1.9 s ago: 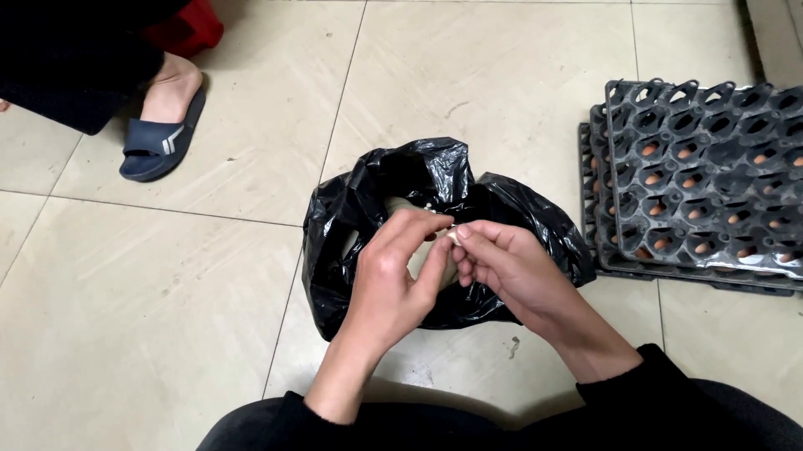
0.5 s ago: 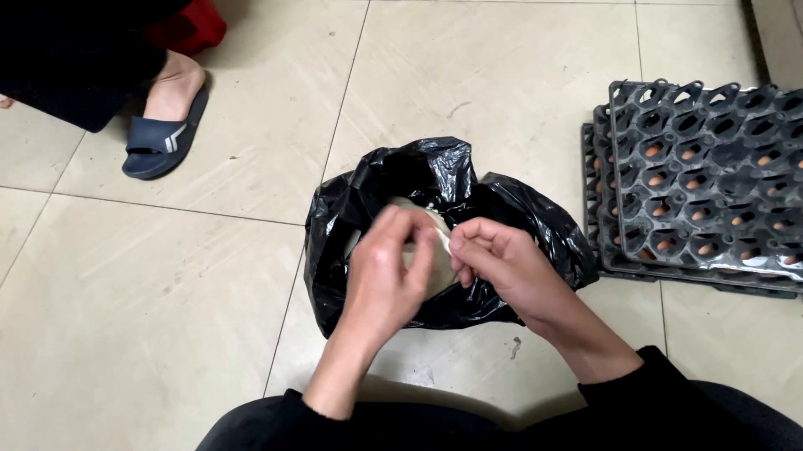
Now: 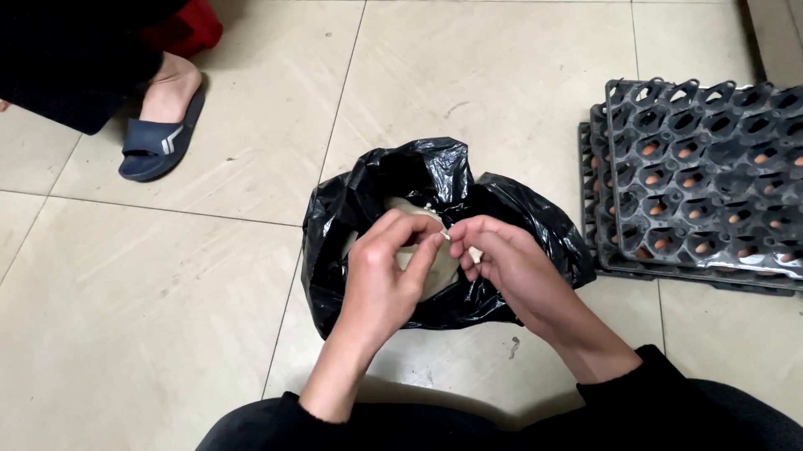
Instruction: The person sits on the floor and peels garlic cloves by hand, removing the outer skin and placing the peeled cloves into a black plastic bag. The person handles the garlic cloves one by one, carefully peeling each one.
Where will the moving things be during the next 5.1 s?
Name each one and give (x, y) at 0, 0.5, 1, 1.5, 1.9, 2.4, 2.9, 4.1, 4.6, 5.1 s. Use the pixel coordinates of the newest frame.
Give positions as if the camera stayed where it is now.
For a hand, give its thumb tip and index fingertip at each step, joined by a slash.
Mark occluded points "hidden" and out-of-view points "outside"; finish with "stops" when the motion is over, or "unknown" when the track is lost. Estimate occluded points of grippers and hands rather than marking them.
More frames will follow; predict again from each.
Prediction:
left hand: (440, 238)/(444, 232) (436, 237)/(458, 223) (448, 243)/(460, 233) (451, 238)/(458, 229) (451, 240)/(454, 235) (450, 239)/(451, 241) (455, 243)/(454, 234) (453, 245)/(460, 239) stops
right hand: (470, 239)/(445, 236) (459, 234)/(442, 244) (458, 243)/(450, 229) (466, 239)/(456, 237) (464, 238)/(454, 236) (461, 238)/(451, 235) (457, 237)/(449, 233) (461, 240)/(454, 228) stops

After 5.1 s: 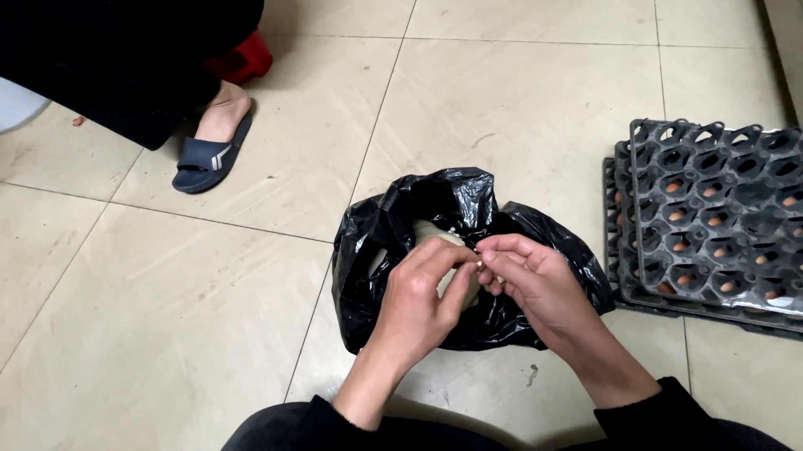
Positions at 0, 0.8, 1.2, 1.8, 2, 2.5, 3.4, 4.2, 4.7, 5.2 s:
small white garlic clove: (479, 264) (479, 262) (477, 260) (478, 260) (474, 258) (477, 260) (475, 258) (477, 258) (502, 261) (488, 256)
left hand: (473, 265)/(482, 261) (471, 264)/(480, 261) (470, 261)/(478, 261) (471, 264)/(476, 259) (468, 259)/(475, 260) (471, 263)/(477, 262) (470, 261)/(475, 260) (468, 260)/(482, 246) (439, 238)/(440, 252) (444, 245)/(454, 232)

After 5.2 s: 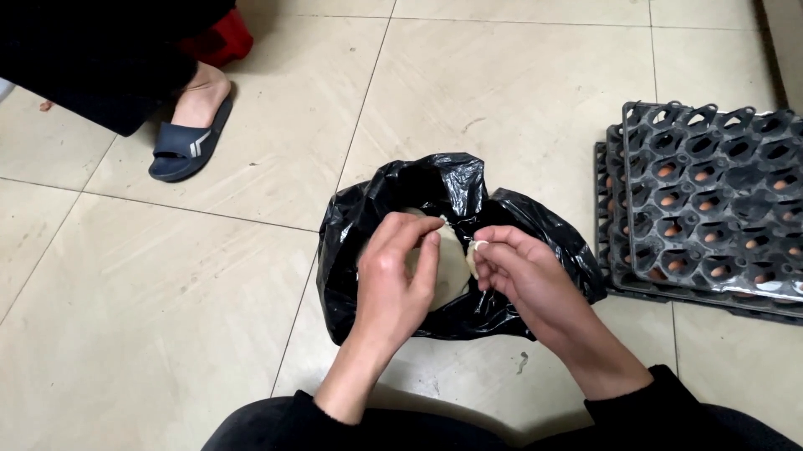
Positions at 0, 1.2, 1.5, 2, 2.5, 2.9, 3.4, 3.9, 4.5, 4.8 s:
small white garlic clove: (479, 246) (469, 254) (473, 255) (463, 251) (475, 253) (466, 251) (459, 242) (458, 254) stops
left hand: (434, 234)/(445, 222) (441, 236)/(447, 230) (452, 243)/(460, 240) (455, 254)/(460, 253) (439, 239)/(444, 221) (458, 249)/(471, 248) (449, 244)/(465, 235) (453, 256)/(461, 222) (458, 257)/(467, 245) (454, 248)/(466, 249)
right hand: (480, 248)/(471, 237) (470, 257)/(456, 237) (475, 257)/(459, 243) (464, 258)/(460, 227) (488, 247)/(454, 243) (471, 246)/(454, 257) (473, 249)/(458, 251) (465, 254)/(453, 246) (469, 258)/(460, 236) (468, 250)/(451, 252)

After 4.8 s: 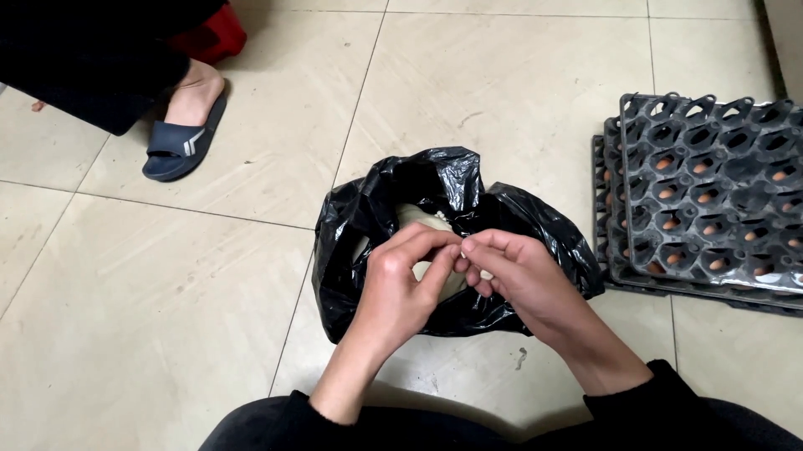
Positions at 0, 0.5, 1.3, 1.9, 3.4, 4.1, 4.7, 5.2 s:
right hand: (467, 246)/(449, 249) (466, 249)/(456, 240) (468, 247)/(451, 240) (465, 251)/(455, 239) (470, 242)/(460, 236) (471, 245)/(467, 227) stops

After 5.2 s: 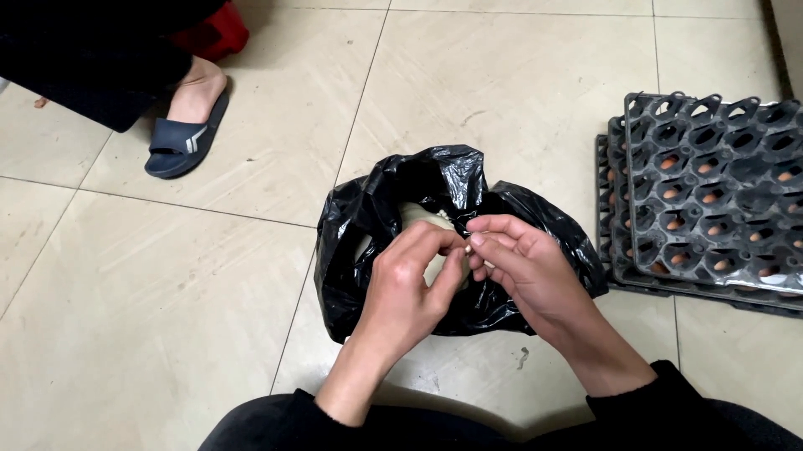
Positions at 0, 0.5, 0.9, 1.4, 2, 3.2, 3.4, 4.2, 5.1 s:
left hand: (460, 252)/(468, 249) (458, 248)/(469, 245) (459, 250)/(467, 245) (456, 246)/(467, 235) (462, 249)/(466, 245) (459, 247)/(465, 240) (462, 250)/(466, 246) (461, 248)/(463, 246) (437, 234)/(442, 238)

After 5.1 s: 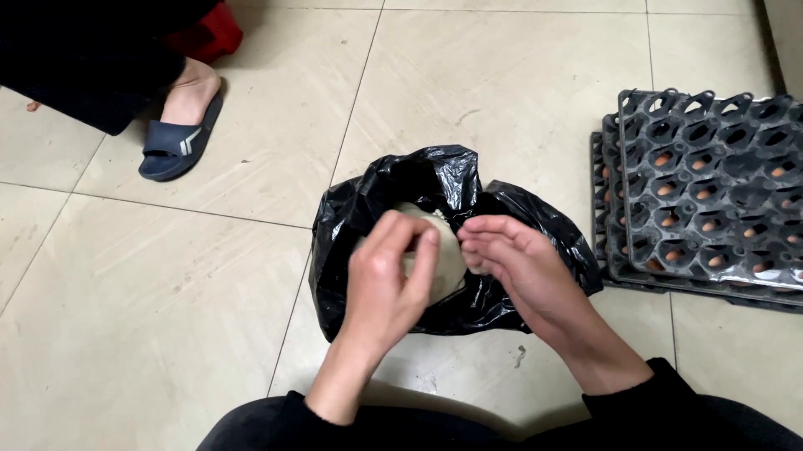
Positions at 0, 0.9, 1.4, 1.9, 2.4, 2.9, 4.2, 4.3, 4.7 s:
small white garlic clove: hidden (459, 241) (457, 245) (461, 262) (457, 251) (457, 251) (457, 243) stops
left hand: (432, 234)/(437, 238) (461, 251)/(467, 227) (455, 247)/(461, 246) (429, 230)/(436, 216) (448, 246)/(470, 234) (449, 249)/(461, 241) stops
right hand: (478, 245)/(464, 224) (468, 238)/(449, 235) (464, 241)/(447, 257) (462, 260)/(449, 237) (464, 250)/(457, 236) (461, 248)/(453, 235) (465, 245)/(457, 233) (469, 240)/(461, 230) (466, 241)/(455, 235)

